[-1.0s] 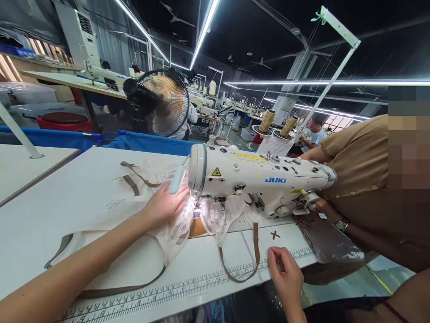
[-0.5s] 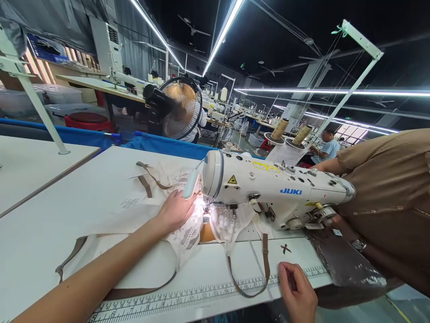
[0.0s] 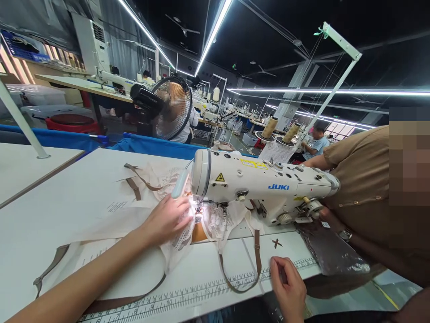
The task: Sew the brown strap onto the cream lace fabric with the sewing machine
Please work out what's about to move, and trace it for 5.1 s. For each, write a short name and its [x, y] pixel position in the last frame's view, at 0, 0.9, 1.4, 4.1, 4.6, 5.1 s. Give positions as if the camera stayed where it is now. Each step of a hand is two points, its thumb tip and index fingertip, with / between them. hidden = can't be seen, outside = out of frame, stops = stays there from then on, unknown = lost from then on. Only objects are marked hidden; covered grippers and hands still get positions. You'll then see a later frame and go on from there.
cream lace bra with brown straps: [189, 221] [193, 219] [195, 212] hidden hidden hidden
left hand: [190, 214]/[190, 211] [184, 226]/[193, 224] [190, 222]/[193, 223] unknown
right hand: [273, 261]/[272, 264] [261, 263]/[255, 253] [200, 227]/[201, 221] [284, 244]/[284, 250] [283, 251]/[280, 250] [281, 260]/[275, 260]

